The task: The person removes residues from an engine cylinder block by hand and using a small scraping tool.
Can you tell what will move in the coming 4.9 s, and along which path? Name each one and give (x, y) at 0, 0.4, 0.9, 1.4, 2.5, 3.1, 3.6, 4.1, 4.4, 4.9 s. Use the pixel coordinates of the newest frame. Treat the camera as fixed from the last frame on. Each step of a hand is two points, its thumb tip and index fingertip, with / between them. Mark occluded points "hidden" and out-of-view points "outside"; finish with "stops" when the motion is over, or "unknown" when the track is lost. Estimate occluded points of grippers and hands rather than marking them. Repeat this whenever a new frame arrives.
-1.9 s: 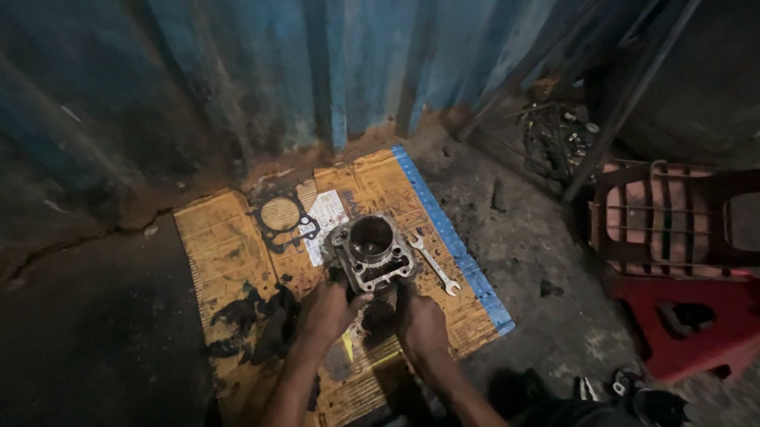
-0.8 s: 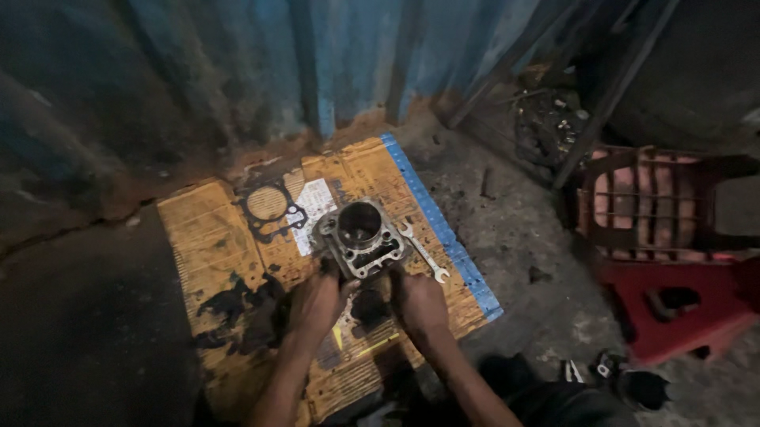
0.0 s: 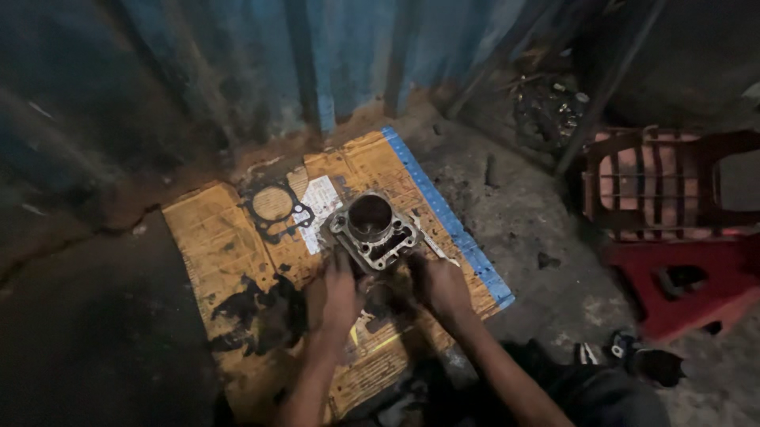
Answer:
small flat scraper blade: (410, 261) (419, 255) (413, 249) (410, 247) (445, 272) (420, 258) (405, 280) (404, 258) stops
left hand: (366, 280)/(343, 258) (370, 273)/(372, 253) stops
right hand: (412, 261)/(416, 263) (416, 266)/(420, 263) (413, 260)/(424, 262) (416, 266)/(424, 263) (445, 284)/(445, 285) (418, 287)/(412, 264) (404, 291)/(414, 288) (410, 271)/(414, 267) (412, 279)/(414, 281) (405, 271)/(411, 269)

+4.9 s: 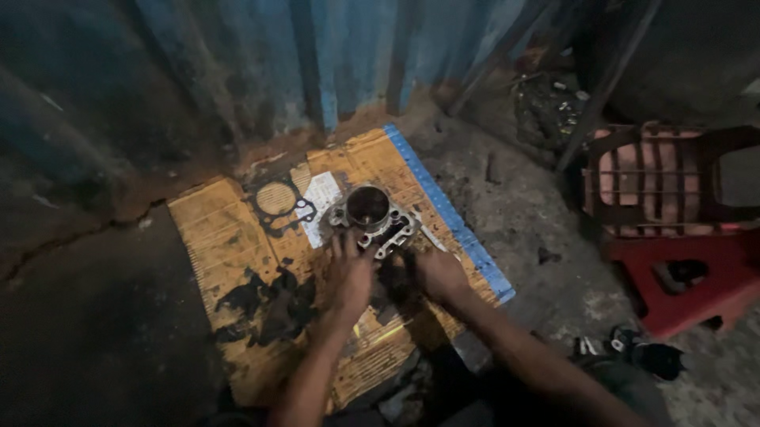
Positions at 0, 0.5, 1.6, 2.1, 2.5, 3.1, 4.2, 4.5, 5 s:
left hand: (373, 263)/(372, 247) (374, 264)/(372, 248) (378, 236)/(361, 207) (377, 216)/(349, 197) (379, 249)/(367, 215) (371, 255)/(372, 219) (368, 261)/(366, 217) (372, 257)/(368, 213) (378, 258)/(371, 214)
right hand: (408, 265)/(414, 263) (419, 267)/(419, 259) (388, 266)/(395, 272) (390, 259)/(398, 266) (395, 256)/(400, 261) (399, 261)/(402, 248) (397, 262)/(406, 259) (390, 254)/(390, 266) (395, 256)/(394, 271)

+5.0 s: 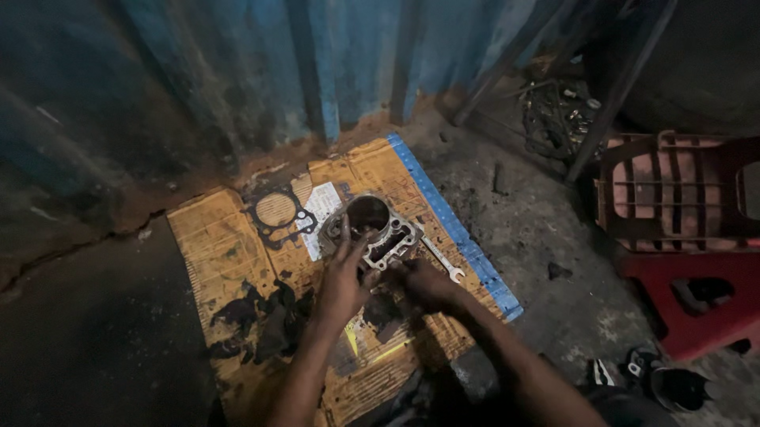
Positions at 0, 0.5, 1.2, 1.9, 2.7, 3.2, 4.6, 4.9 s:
metal engine cylinder block: (370, 234) (375, 236) (367, 224) (397, 230) (360, 239) (365, 234) stops
small flat scraper blade: (397, 264) (435, 247) (479, 231) (462, 232) (430, 242) (436, 255) (461, 246) (462, 246)
left hand: (379, 274)/(372, 229) (397, 280)/(361, 226) (386, 241)/(337, 219) (389, 265)/(358, 228) (321, 234)/(315, 241) (356, 229)/(322, 210) (398, 250)/(375, 227) (351, 244)/(287, 204)
right hand: (397, 271)/(396, 287) (441, 249)/(449, 273) (482, 220)/(473, 240) (465, 225)/(458, 236) (431, 248)/(433, 235) (431, 259)/(435, 255) (456, 248)/(459, 247) (456, 249)/(460, 246)

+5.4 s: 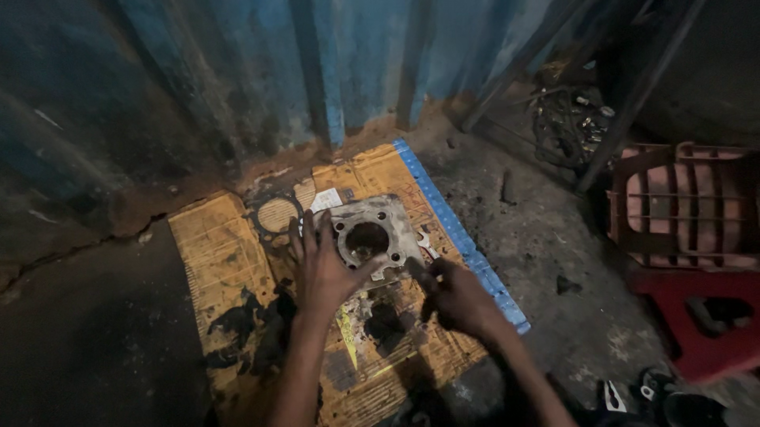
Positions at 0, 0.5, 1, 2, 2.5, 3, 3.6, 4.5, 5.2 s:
metal engine cylinder block: (366, 243) (366, 243) (359, 237) (364, 232) (362, 228) (360, 235) (365, 234) (358, 235) (356, 232)
small flat scraper blade: (418, 272) (394, 287) (406, 269) (411, 259) stops
left hand: (384, 260)/(324, 210) (328, 242)/(308, 231) (338, 254)/(334, 247) (350, 270)/(360, 256) (378, 271)/(370, 270) (388, 266)/(384, 268) (388, 268)/(387, 262) (387, 267)/(379, 259) (387, 263)/(383, 258)
right hand: (424, 275)/(426, 285) (398, 299)/(402, 304) (411, 267)/(418, 286) (419, 273)/(422, 269) (413, 263)/(410, 247) (415, 267)/(412, 261) (412, 262)/(421, 255) stops

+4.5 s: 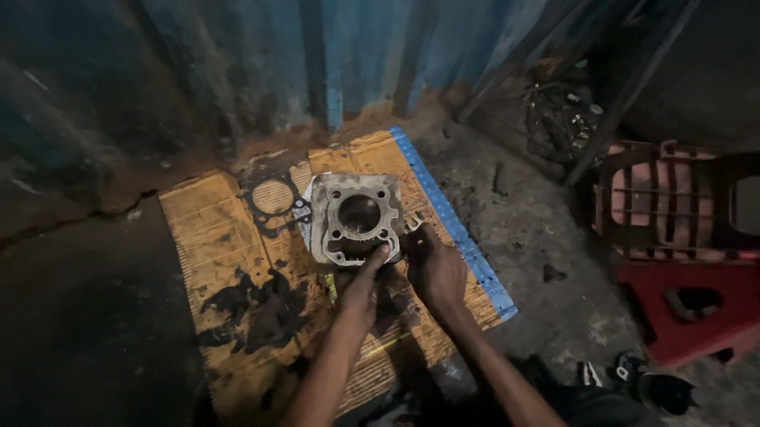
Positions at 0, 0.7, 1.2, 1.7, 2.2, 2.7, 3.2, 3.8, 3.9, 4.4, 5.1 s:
small flat scraper blade: (412, 242) (415, 244) (422, 246) (416, 261) (414, 266) (421, 262) (419, 250) (420, 251) (422, 244) (436, 239) (425, 245)
left hand: (384, 253)/(376, 245) (384, 250)/(379, 244) (382, 252)/(381, 248) (394, 245)/(403, 268) (392, 268)/(376, 216) (373, 263)/(381, 265) (381, 254)/(381, 251) (386, 256)/(380, 263) (387, 256)/(379, 268) (378, 264)/(380, 258) (381, 257)/(382, 248)
right hand: (406, 247)/(415, 246) (409, 248)/(414, 243) (425, 256)/(428, 239) (411, 268)/(424, 245) (407, 272)/(412, 257) (412, 258)/(414, 245) (413, 251)/(415, 240) (415, 251)/(416, 242) (415, 248)/(417, 243) (432, 237)/(446, 226) (419, 257)/(428, 239)

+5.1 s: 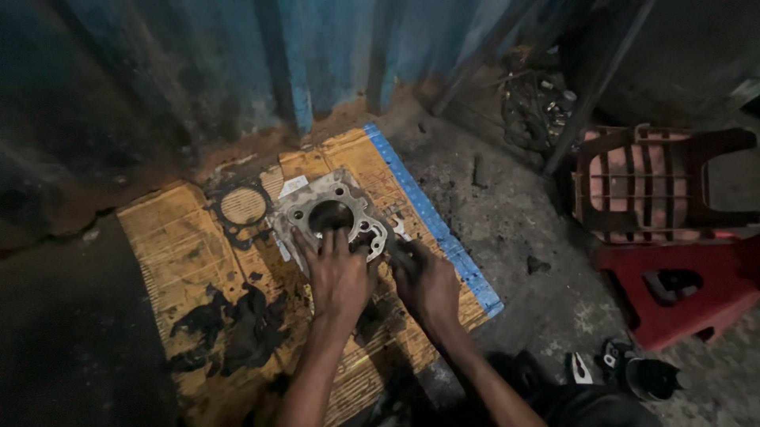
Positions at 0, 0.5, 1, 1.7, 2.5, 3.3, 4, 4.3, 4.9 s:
small flat scraper blade: (403, 250) (401, 248) (412, 268) (426, 280) (431, 305) (427, 325) stops
silver open-end wrench: (403, 231) (403, 231) (403, 231) (413, 249) (401, 259) (401, 259) (401, 259) (401, 259) hidden
small dark greasy rag: (369, 318) (369, 318) (369, 318) (369, 318) (369, 318) (392, 298) stops
left hand: (359, 264)/(360, 255) (364, 268)/(358, 259) (376, 257)/(353, 265) (380, 260)/(353, 260) (372, 267)/(351, 269) (358, 256)/(358, 258) (362, 257)/(358, 258) (363, 270)/(355, 264) (361, 265)/(358, 259)
right hand: (397, 263)/(405, 243) (397, 257)/(401, 239) (401, 273)/(409, 255) (435, 283)/(441, 281) (423, 295)/(442, 294) (404, 292)/(415, 280) (399, 246)/(408, 235) (397, 245)/(404, 239) (389, 228)/(389, 221)

